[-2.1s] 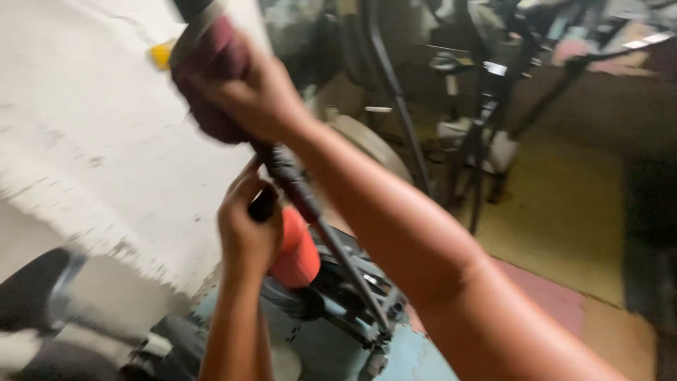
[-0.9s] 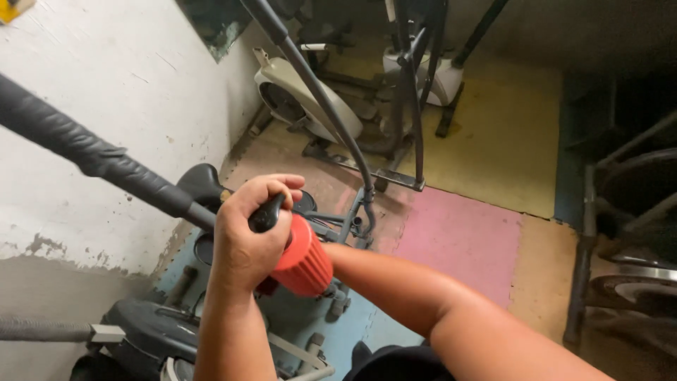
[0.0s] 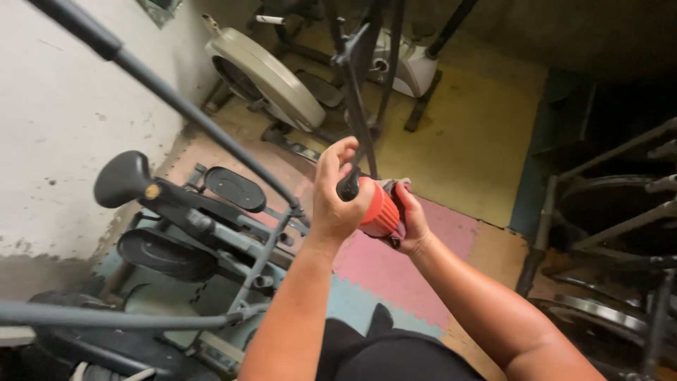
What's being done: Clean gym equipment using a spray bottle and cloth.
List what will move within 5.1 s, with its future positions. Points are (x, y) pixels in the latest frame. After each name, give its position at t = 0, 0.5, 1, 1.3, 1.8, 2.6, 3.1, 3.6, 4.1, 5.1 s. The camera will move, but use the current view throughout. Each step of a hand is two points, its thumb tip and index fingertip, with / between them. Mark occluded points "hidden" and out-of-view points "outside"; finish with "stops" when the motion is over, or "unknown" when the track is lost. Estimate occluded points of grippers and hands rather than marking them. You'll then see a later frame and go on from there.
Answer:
orange spray bottle with black nozzle: (374, 208) (360, 195) (349, 177) (349, 166) (354, 148) (339, 103) (336, 98) (340, 90) (344, 92) (337, 76)
maroon cleaning cloth: (398, 212) (404, 177) (371, 88) (366, 95) (358, 100) (356, 102) (357, 100) (366, 111) (372, 106) (363, 87)
left hand: (360, 176)/(355, 154) (359, 161)/(367, 168) (346, 151)/(353, 160) (347, 141)/(354, 151) (352, 122)/(357, 126) (342, 88)/(339, 81) (341, 83)/(338, 76) (346, 73)/(340, 69) (343, 56)/(336, 54) (344, 56)/(338, 51)
right hand: (402, 180)/(367, 186) (395, 167)/(410, 156) (353, 102)/(372, 65) (344, 94)/(364, 78) (342, 111)/(344, 102) (343, 93)/(348, 87) (337, 101)/(350, 89) (344, 108)/(337, 100) (348, 103)/(341, 93) (344, 87)/(353, 67)

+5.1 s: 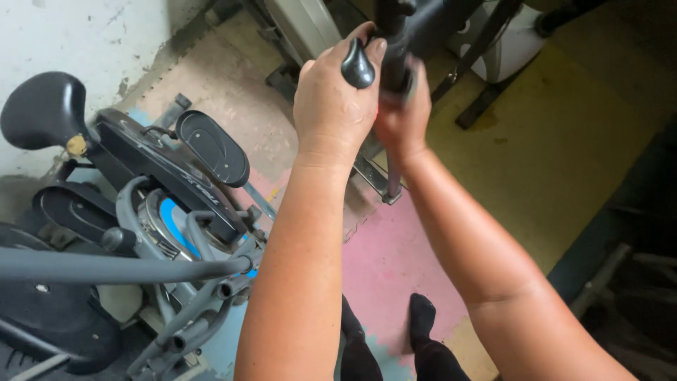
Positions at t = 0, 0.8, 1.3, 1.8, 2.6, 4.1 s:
orange spray bottle with black nozzle: (360, 72) (357, 122) (360, 118) (361, 125) (373, 161) (360, 179)
maroon cleaning cloth: (398, 90) (399, 136) (405, 147) (401, 168) (406, 159) (388, 133)
left hand: (381, 44)/(375, 27) (381, 79)/(374, 63) (385, 79)/(380, 60) (385, 81)/(375, 62) (394, 148)/(384, 143) (371, 173)/(375, 159)
right hand: (371, 80)/(394, 55) (371, 150)/(415, 125) (367, 170)/(410, 136) (390, 176)/(408, 149) (371, 189)/(399, 159) (384, 156)/(384, 117)

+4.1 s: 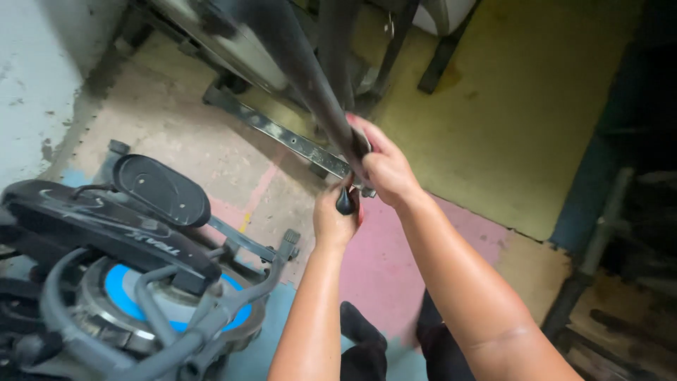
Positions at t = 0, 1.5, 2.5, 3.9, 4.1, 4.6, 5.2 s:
orange spray bottle with black nozzle: (348, 203) (353, 202) (263, 180) (193, 156) (189, 155) (198, 155) (196, 155)
maroon cleaning cloth: (359, 140) (307, 57) (271, 3) (249, 71) (240, 12) (261, 25) (256, 26)
left hand: (357, 192)/(356, 174) (348, 191)/(342, 168) (250, 162)/(239, 135) (183, 129)/(202, 145) (179, 130)/(196, 134) (192, 132)/(205, 141) (186, 131)/(202, 142)
right hand: (365, 168)/(347, 122) (335, 113)/(303, 93) outside (248, 147)/(225, 81) (208, 110)/(182, 51) (266, 118)/(217, 37) (265, 104)/(201, 34)

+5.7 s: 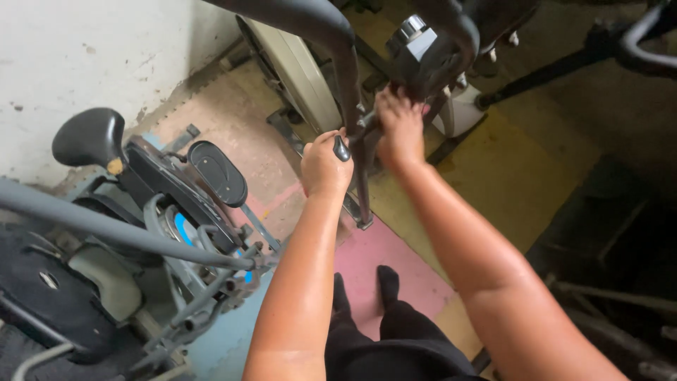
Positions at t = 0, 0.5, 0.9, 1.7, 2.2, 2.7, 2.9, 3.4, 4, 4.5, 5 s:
orange spray bottle with black nozzle: (342, 151) (347, 141) (349, 135) (356, 155) (354, 169) (351, 164) (362, 158) (353, 148) (354, 156) (349, 140) (341, 159)
maroon cleaning cloth: (410, 104) (384, 113) (382, 112) (396, 99) (346, 80) (374, 103) (380, 94) (366, 96) (374, 97) (366, 94) (336, 53)
left hand: (346, 138)/(343, 138) (346, 130)/(347, 118) (345, 125)/(344, 111) (342, 125)/(334, 113) (340, 150)/(338, 136) (336, 136)/(337, 124) (347, 125)/(349, 115) (351, 121)/(350, 111) (352, 123)/(354, 111) (353, 120)/(352, 106) (334, 126)/(330, 109)
right hand: (387, 133)/(375, 92) (387, 151)/(368, 121) (385, 110)/(385, 96) (402, 116)/(395, 106) (343, 122)/(320, 99) (387, 123)/(369, 121) (381, 117)/(378, 91) (360, 115)/(365, 82) (373, 104)/(365, 97) (371, 118)/(356, 102) (334, 56)/(344, 12)

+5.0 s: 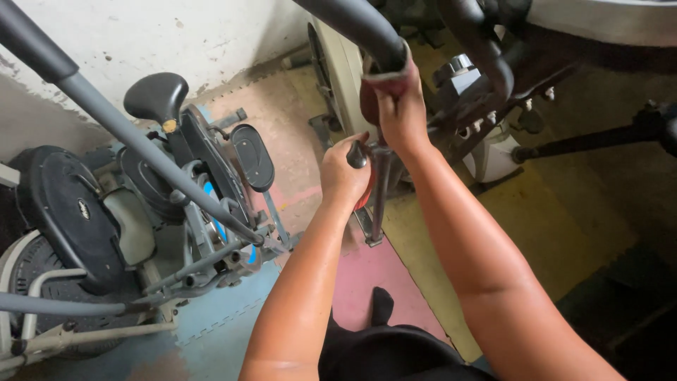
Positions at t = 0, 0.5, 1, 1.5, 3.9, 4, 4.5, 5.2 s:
orange spray bottle with black nozzle: (363, 180) (360, 162) (342, 132) (329, 123) (253, 79) (263, 96) (366, 154) (492, 156)
maroon cleaning cloth: (385, 87) (379, 92) (339, 6) (352, 24) hidden outside (617, 108) outside
left hand: (365, 149)/(366, 133) (360, 126)/(361, 116) (330, 77)/(334, 88) (323, 62)/(311, 51) outside (264, 15)/outside (396, 104)/(397, 73) (521, 102)/(536, 33)
right hand: (383, 89)/(402, 55) (365, 99)/(388, 80) (325, 18)/outside (331, 51)/outside unknown

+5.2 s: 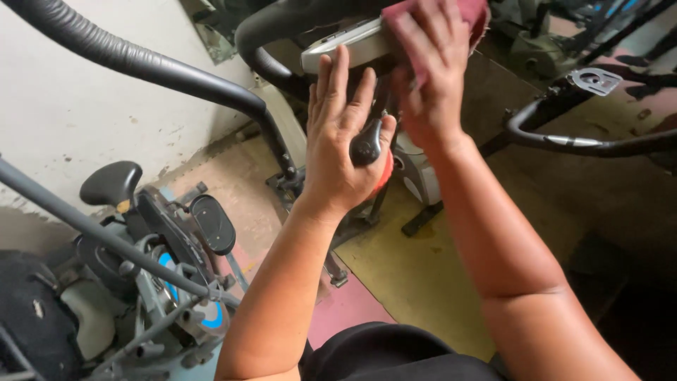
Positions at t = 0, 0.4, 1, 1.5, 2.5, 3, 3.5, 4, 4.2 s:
orange spray bottle with black nozzle: (378, 161) (379, 157) (383, 156) (406, 142) (457, 107) (460, 105) (443, 158) (352, 216) (357, 213)
maroon cleaning cloth: (436, 30) (424, 44) (452, 28) outside (422, 5) outside (444, 0) (293, 63) (328, 83)
left hand: (386, 118)/(373, 69) (381, 109)/(372, 64) (379, 119)/(380, 64) (394, 102)/(386, 40) (444, 74)/(436, 19) (446, 76)/(439, 20) (419, 116)/(423, 59) (326, 173)/(314, 122) (336, 169)/(327, 115)
right hand: (410, 52)/(410, 15) (404, 85)/(394, 45) (421, 60)/(417, 15) (453, 15)/outside outside/(409, 20) outside (399, 53)/(397, 4) (302, 103)/(291, 74) (318, 117)/(311, 89)

